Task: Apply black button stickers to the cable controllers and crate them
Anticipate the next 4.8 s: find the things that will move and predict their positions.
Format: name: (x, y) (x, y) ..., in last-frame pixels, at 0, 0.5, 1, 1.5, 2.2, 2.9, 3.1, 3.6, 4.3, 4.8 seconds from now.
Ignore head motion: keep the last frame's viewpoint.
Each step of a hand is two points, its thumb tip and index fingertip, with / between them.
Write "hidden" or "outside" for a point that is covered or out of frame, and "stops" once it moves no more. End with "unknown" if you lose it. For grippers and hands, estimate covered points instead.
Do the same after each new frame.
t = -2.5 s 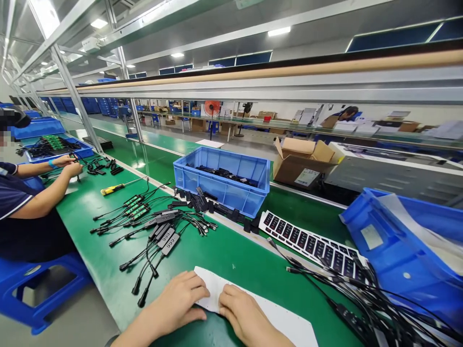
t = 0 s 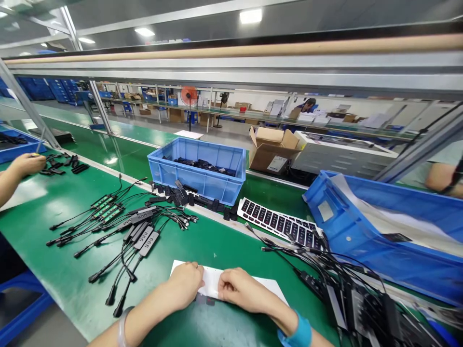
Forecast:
white sheet of black button stickers: (226, 286) (224, 277) (221, 274) (221, 274) (219, 275) (221, 272) (221, 272) (223, 271) (220, 270) (213, 273)
black button sticker: hidden hidden hidden hidden hidden hidden hidden hidden (273, 278) (264, 276)
left hand: (200, 280)/(199, 279) (218, 281)/(212, 280) (220, 276)/(215, 273) (221, 281)/(215, 275) (219, 281)/(215, 275) (209, 274)/(209, 276) (208, 272)/(212, 269) (186, 278)/(193, 266) (172, 262)/(171, 244) (164, 269)/(165, 252)
right hand: (221, 291)/(220, 298) (224, 280)/(221, 290) (228, 278)/(226, 287) (245, 285)/(236, 289) (261, 294)/(254, 295) (268, 290)/(266, 296) (266, 286)/(262, 291) (265, 279)/(262, 287) (269, 263)/(266, 263) (262, 264)/(259, 259)

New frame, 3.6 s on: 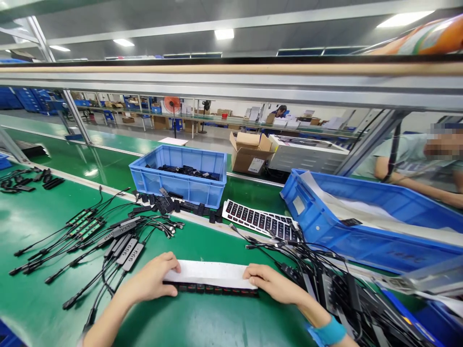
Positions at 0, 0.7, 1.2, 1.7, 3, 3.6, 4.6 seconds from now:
white sheet of black button stickers: (211, 276) (208, 275) (201, 279) (197, 283) (178, 271) (175, 275) (175, 275)
black cable controller: (133, 256) (133, 256) (133, 256) (133, 256) (133, 256) (133, 252) (167, 229)
black button sticker: hidden (255, 275) (247, 274) (244, 274) (244, 236) (206, 229) (214, 224)
black button sticker: hidden (248, 274) (242, 274) (238, 273) (210, 243) (204, 241) (204, 241)
black button sticker: hidden (238, 274) (231, 275) (228, 276) (201, 250) (196, 247) (196, 247)
black button sticker: hidden (228, 273) (222, 276) (219, 277) (196, 254) stops
black button sticker: hidden (219, 273) (213, 276) (209, 279) (189, 259) stops
left hand: (173, 289)/(180, 275) (157, 274)/(156, 255) (149, 282)/(151, 265) (142, 292)/(143, 274) (132, 309)/(131, 291) (127, 264)/(130, 256) (175, 235)/(173, 228)
right hand: (249, 278)/(247, 286) (251, 261)/(249, 262) (244, 263)/(243, 258) (241, 268)/(240, 257) (251, 233)/(254, 233) (213, 231)/(217, 228) (223, 221)/(225, 220)

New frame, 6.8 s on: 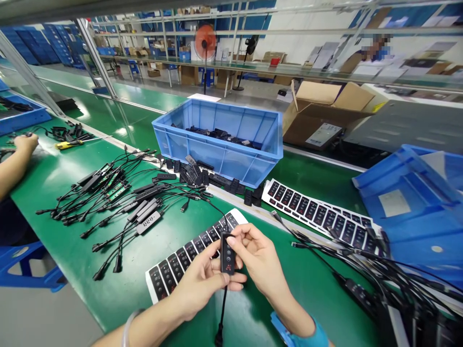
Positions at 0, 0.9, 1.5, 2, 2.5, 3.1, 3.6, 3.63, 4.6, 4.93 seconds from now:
white sheet of black button stickers: (197, 253) (197, 253) (197, 253) (197, 253) (205, 255) (213, 259) (208, 258) stops
black cable controller: (148, 223) (148, 223) (148, 223) (148, 223) (148, 223) (148, 223) (150, 227) (151, 226) (223, 255) (221, 255)
black button sticker: (231, 221) (231, 221) (231, 221) (239, 229) (247, 238) (263, 244) (268, 223) (265, 223) (224, 253) (223, 255)
black button sticker: hidden hidden hidden hidden (243, 246) (243, 256) (243, 259) (243, 259) hidden hidden
black button sticker: hidden hidden hidden hidden (233, 248) (234, 257) (234, 260) (234, 260) hidden hidden
black button sticker: hidden hidden hidden hidden (224, 248) (224, 255) (224, 262) (224, 262) hidden hidden
left hand: (237, 275)/(228, 238) (235, 272)/(227, 241) (240, 270)/(242, 267) (233, 262)/(240, 260) (240, 308)/(250, 270) (241, 318)/(250, 279) (144, 234)/(142, 225) (145, 233)/(144, 224) (235, 286)/(231, 242) (234, 284)/(230, 242)
right hand: (228, 237)/(232, 237) (228, 236)/(232, 230) (227, 234)/(220, 239) (233, 241)/(227, 223) unknown

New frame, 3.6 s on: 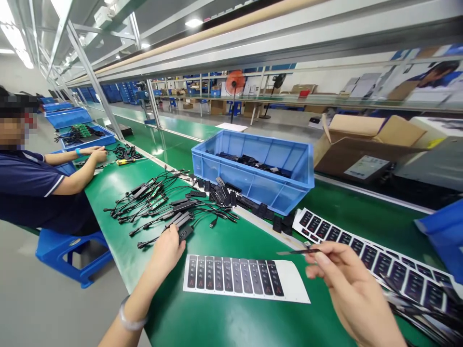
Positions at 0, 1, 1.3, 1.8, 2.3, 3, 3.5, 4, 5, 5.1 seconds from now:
white sheet of black button stickers: (243, 277) (243, 277) (243, 277) (243, 277) (243, 277) (243, 277) (243, 277) (238, 271) (240, 266) (240, 266)
black cable controller: (184, 234) (254, 268) (253, 269) (253, 269) (252, 268) (249, 266) (251, 268) outside hidden hidden
black button sticker: (298, 252) (255, 269) (253, 269) (253, 269) (252, 269) (249, 266) (251, 268) hidden hidden hidden
black button sticker: (275, 278) hidden hidden hidden hidden hidden hidden (276, 273) (316, 263) (307, 261)
left hand: (181, 239)/(179, 231) (267, 298)/(261, 260) (266, 297)/(261, 260) (266, 295)/(260, 259) (265, 288)/(259, 259) (267, 288)/(265, 282) (259, 273)/(263, 276) (251, 315)/(271, 305) (187, 232)/(190, 231) (184, 225)/(184, 227)
right hand: (314, 252)/(315, 251) (254, 252)/(256, 253) (252, 253)/(254, 253) (252, 253)/(253, 253) (250, 254)/(252, 254) (240, 269)/(241, 249) (255, 255)/(250, 240) outside (338, 261)/(334, 260) (327, 259)/(324, 258)

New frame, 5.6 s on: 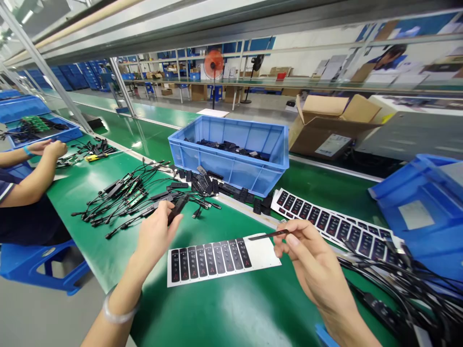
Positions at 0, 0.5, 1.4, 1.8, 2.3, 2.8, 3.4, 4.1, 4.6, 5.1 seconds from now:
white sheet of black button stickers: (223, 258) (223, 258) (223, 258) (223, 258) (223, 258) (223, 258) (223, 258) (213, 259) (214, 254) (214, 254)
black cable controller: (176, 210) (233, 242) (244, 254) (243, 254) (242, 255) (248, 261) hidden hidden hidden hidden
black cable controller: hidden (186, 225) (186, 225) (186, 225) (186, 225) (179, 219) (172, 213) (163, 222) (163, 215) (224, 240)
black button sticker: (268, 235) (256, 248) (245, 256) (244, 255) (242, 256) (247, 261) hidden hidden hidden hidden
black button sticker: (244, 253) (244, 253) (244, 253) (244, 253) (244, 253) (244, 253) (244, 253) (242, 257) (253, 247) (253, 245)
left hand: (179, 216)/(174, 210) (244, 260)/(242, 240) (255, 276)/(254, 249) (254, 271)/(253, 248) (255, 272)/(252, 251) (263, 288)/(261, 271) (184, 228)/(180, 217) (215, 280)/(226, 273) (163, 221)/(161, 221) (234, 252)/(232, 238)
right hand: (287, 233)/(283, 233) (263, 234)/(265, 234) (245, 242)/(248, 240) (243, 242)/(246, 239) (242, 246)/(248, 230) (250, 234)/(239, 240) unknown

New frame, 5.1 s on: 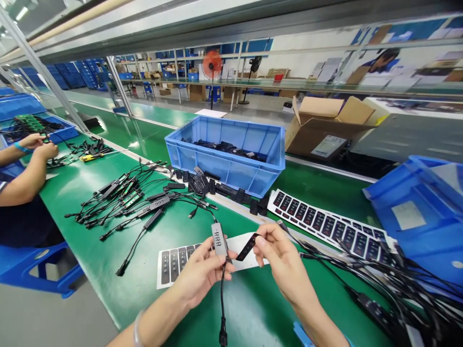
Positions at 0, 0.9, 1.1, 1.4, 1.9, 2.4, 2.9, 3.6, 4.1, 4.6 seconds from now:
black cable controller: (219, 241) (234, 257) (234, 257) (234, 259) (233, 259) (231, 254) (227, 259) hidden hidden hidden
black cable controller: (153, 219) (153, 219) (153, 219) (153, 219) (153, 219) (153, 219) (153, 219) (153, 219) (153, 219) (146, 225)
black button sticker: (247, 247) (236, 259) (235, 258) (235, 260) (233, 260) (231, 255) (226, 260) hidden hidden hidden
black button sticker: hidden hidden hidden hidden hidden hidden hidden (227, 253) (226, 255) (246, 241)
left hand: (229, 253)/(227, 239) (247, 278)/(244, 251) (247, 277)/(244, 250) (246, 274)/(243, 251) (245, 273)/(243, 252) (246, 277)/(245, 267) (235, 258)/(239, 278) (211, 283)/(218, 269) (207, 290)/(219, 278) (152, 226)/(154, 223)
right hand: (256, 235)/(257, 240) (235, 244)/(238, 243) (234, 244)/(237, 243) (233, 245)/(235, 244) (232, 247)/(236, 241) (224, 263)/(226, 238) (226, 250)/(220, 237) outside (227, 245)/(221, 241) (268, 232)/(262, 235)

